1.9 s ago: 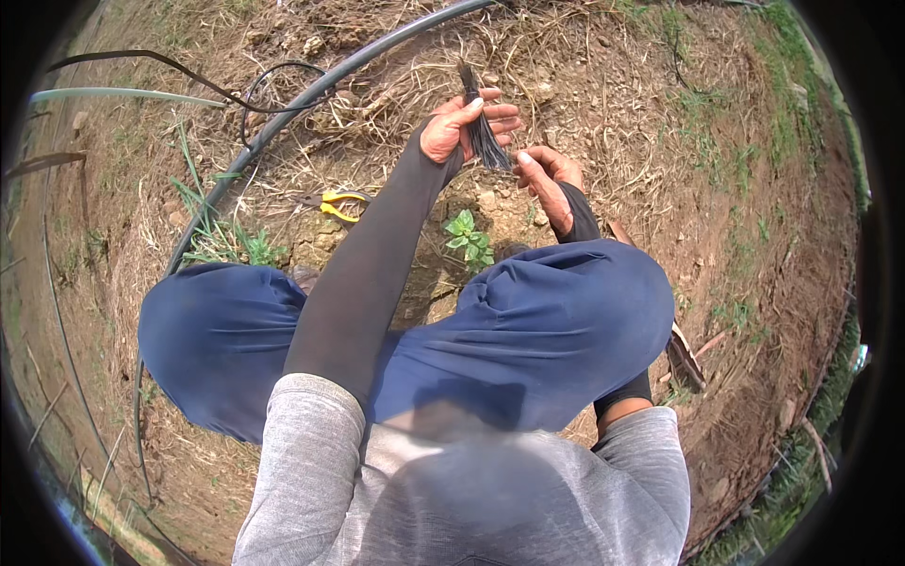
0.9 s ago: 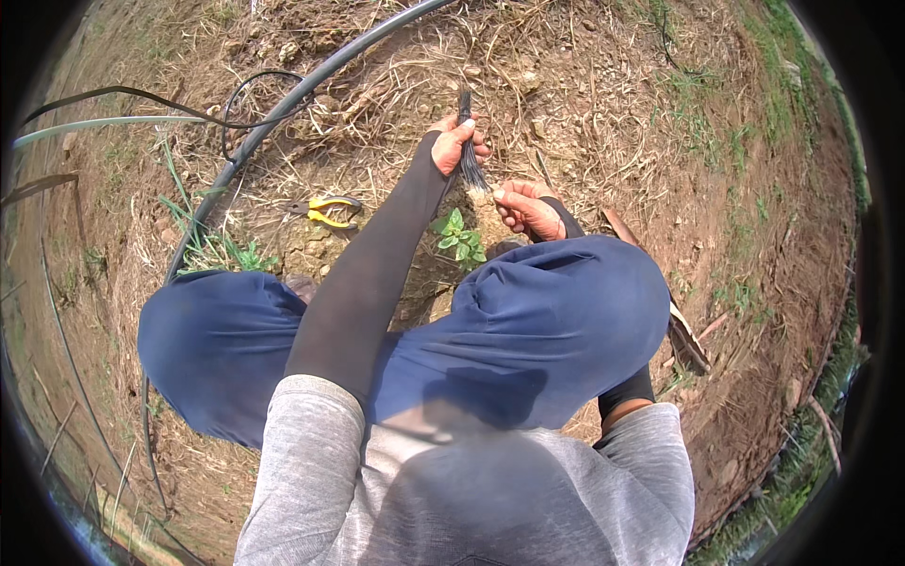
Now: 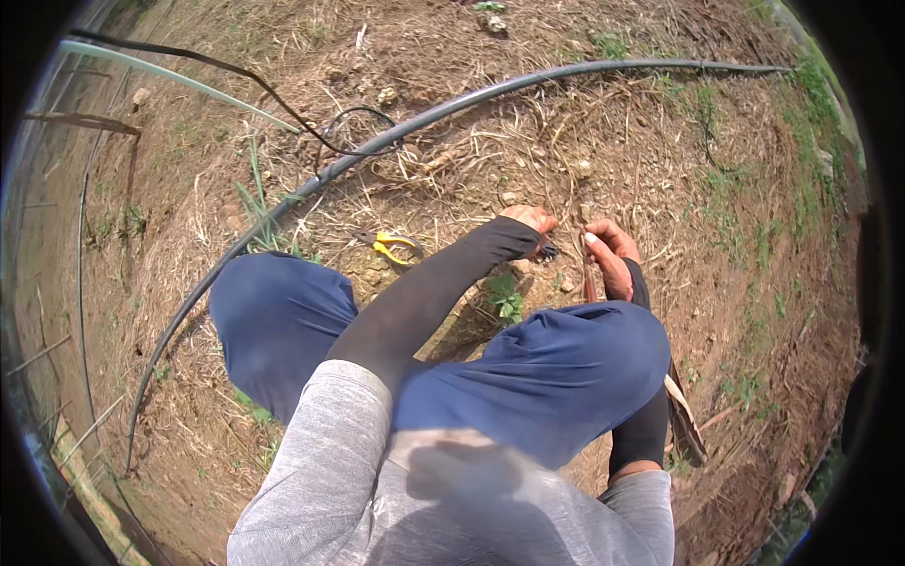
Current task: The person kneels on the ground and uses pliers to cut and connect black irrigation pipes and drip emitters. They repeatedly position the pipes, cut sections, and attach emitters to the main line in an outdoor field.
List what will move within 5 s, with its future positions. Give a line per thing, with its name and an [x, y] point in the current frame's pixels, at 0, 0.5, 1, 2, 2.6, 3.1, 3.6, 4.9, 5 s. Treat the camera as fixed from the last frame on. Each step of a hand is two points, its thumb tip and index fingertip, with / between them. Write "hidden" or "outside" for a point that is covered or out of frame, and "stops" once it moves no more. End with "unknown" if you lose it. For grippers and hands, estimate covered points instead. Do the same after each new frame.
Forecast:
bundle of black wire ties: [544, 250] [503, 256] stops
single black wire tie: [580, 228] outside hidden hidden hidden hidden hidden hidden hidden
thin black tube with sprinkler emitter: [262, 82] [262, 82] outside [224, 15] [238, 10] [269, 58] [228, 24] [230, 22] [305, 122]
left hand: [543, 238]/[554, 228] [154, 51]/[126, 54] unknown
right hand: [587, 238]/[586, 233] outside outside unknown

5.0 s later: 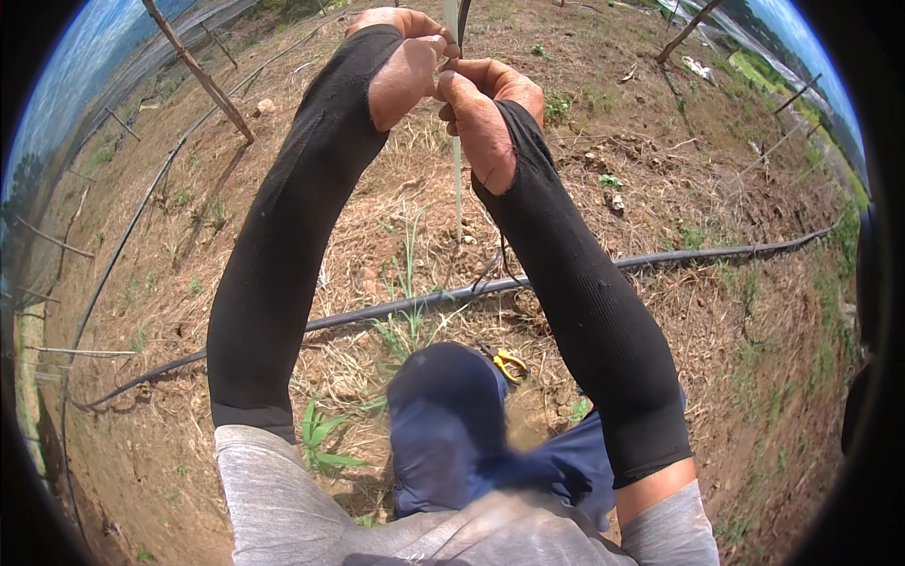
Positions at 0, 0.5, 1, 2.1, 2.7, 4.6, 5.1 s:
single black wire tie: [447, 62] [462, 47] [459, 44] [468, 51] [467, 56] [457, 45] [453, 44]
thin black tube with sprinkler emitter: [502, 248] [480, 128] [474, 123] [483, 131] [478, 129] [469, 130] [465, 132]
left hand: [442, 32]/[448, 43] [470, 86]/[460, 76] [440, 45]/[437, 47] [445, 34]/[461, 38] [460, 50]/[433, 23] [449, 44]/[444, 39] [443, 46]/[441, 41]
right hand: [451, 78]/[446, 80] [472, 46]/[477, 25] [475, 39]/[482, 32] [454, 24]/[436, 27] [458, 33]/[454, 30] [479, 42]/[468, 55] [467, 59]/[459, 40]

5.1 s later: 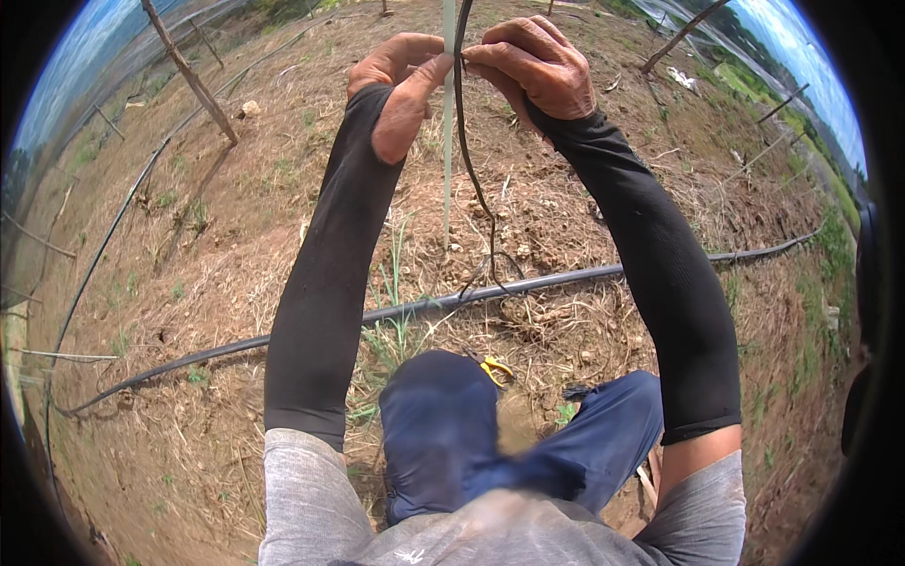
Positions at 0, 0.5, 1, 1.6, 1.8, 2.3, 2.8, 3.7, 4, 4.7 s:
thin black tube with sprinkler emitter: [464, 141] [462, 140] [461, 143] [466, 141] [462, 143] [467, 145] [470, 139] [505, 236] stops
left hand: [450, 56]/[447, 51] [443, 58]/[442, 52] [447, 59]/[443, 50] [446, 58]/[445, 50] [446, 61]/[445, 52] [450, 59]/[450, 49] [450, 61]/[452, 49] [448, 46]/[448, 41] [401, 127]/[406, 110] [465, 371]/[489, 357]
right hand: [472, 71]/[468, 52] [462, 60]/[463, 61] [473, 61]/[466, 42] [462, 67]/[464, 48] [466, 64]/[468, 69] [481, 66]/[475, 54] [483, 65]/[480, 50] [478, 46]/[474, 71] [629, 268]/[626, 264] [586, 392]/[586, 388]

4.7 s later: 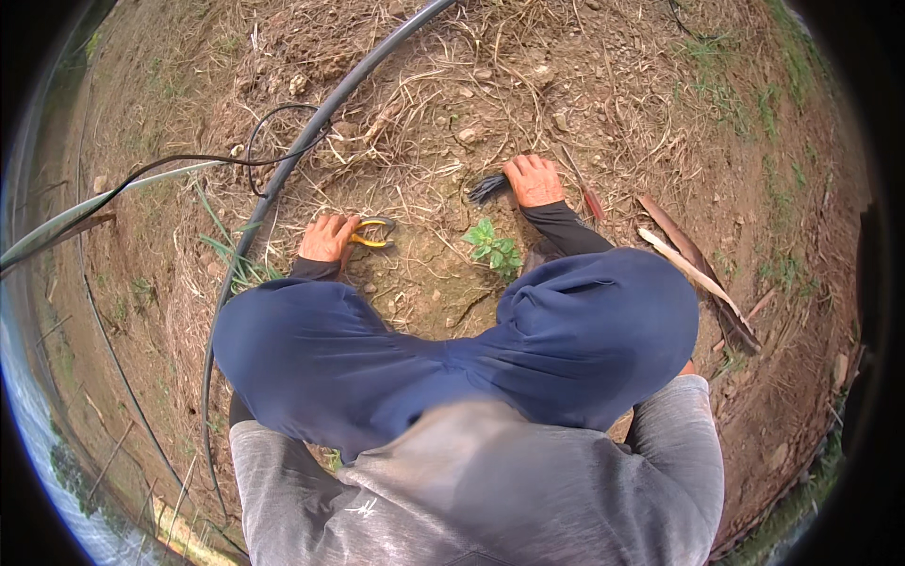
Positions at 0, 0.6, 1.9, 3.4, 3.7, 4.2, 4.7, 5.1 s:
bundle of black wire ties: [495, 185] [604, 179] [815, 368] hidden hidden hidden hidden hidden
yellow-handled pliers: [362, 232] [353, 235] [357, 310] hidden hidden hidden hidden hidden
red-handled screwdriver: [584, 188] [577, 182] [791, 315] hidden hidden hidden hidden hidden
left hand: [348, 248]/[358, 218] [340, 253]/[342, 223] [392, 327]/[382, 326] unknown
right hand: [513, 175]/[509, 169] [586, 189]/[597, 176] [774, 409]/[737, 423] unknown

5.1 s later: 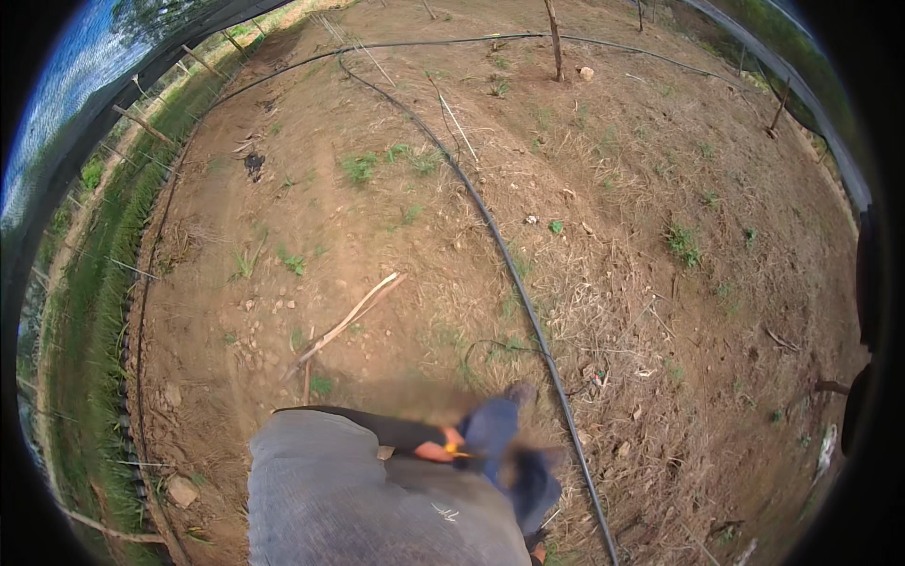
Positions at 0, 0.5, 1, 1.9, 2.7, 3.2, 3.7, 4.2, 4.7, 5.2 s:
bundle of black wire ties: hidden [599, 503] [600, 453] [614, 463] [610, 459] [610, 459] hidden hidden hidden hidden
yellow-handled pliers: [454, 450] [537, 427] [588, 418] stops
red-handled screwdriver: hidden [600, 500] [604, 450] [604, 445] [604, 445] hidden hidden hidden hidden hidden
long black irrigation pipe: [549, 361] [549, 361] [549, 361] [549, 361] [549, 361] [560, 374] [539, 343] [554, 334] [558, 327] [566, 332]
thin black tube with sprinkler emitter: [502, 345] [502, 345] [502, 345] [502, 345] [538, 353] [554, 299] [464, 321] stops
left hand: [447, 458]/[449, 453] [526, 437]/[523, 430] [580, 422]/[581, 412] [587, 381]/[592, 375] [531, 357]/[537, 345] [539, 313]/[539, 315] [456, 353]/[454, 355] [497, 339]/[495, 330] [562, 304]/[565, 296] [569, 318]/[570, 306]
right hand: [507, 490]/[504, 491] [584, 504]/[582, 507] [595, 458]/[600, 460] [606, 468]/[614, 469] [599, 454]/[605, 453] [594, 451]/[596, 452] [573, 429]/[582, 425] [602, 414]/[607, 412] [611, 417]/[618, 415] [602, 405]/[606, 406]

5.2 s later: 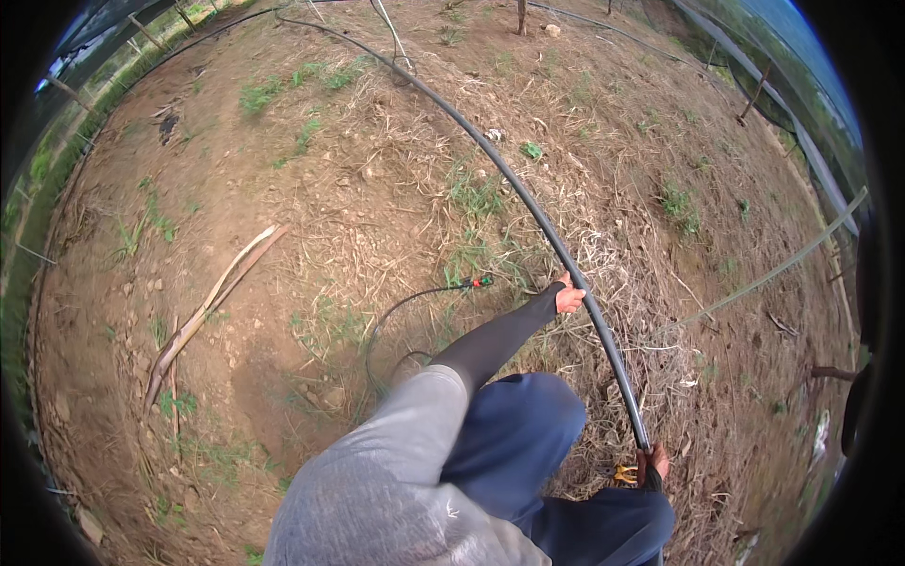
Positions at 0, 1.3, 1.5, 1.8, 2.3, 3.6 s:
long black irrigation pipe: [597, 318] [594, 334] [597, 342] [601, 348] [604, 352] [616, 412]
left hand: [583, 294]/[581, 275] [582, 320]/[582, 305] [587, 326]/[588, 312] [593, 326]/[593, 316] [598, 328]/[595, 324] [612, 382]/[608, 391]
right hand: [642, 450]/[649, 450] [646, 458]/[659, 449] [643, 464]/[657, 455] [643, 464]/[656, 458] [639, 470]/[652, 466] [649, 455]/[653, 441]

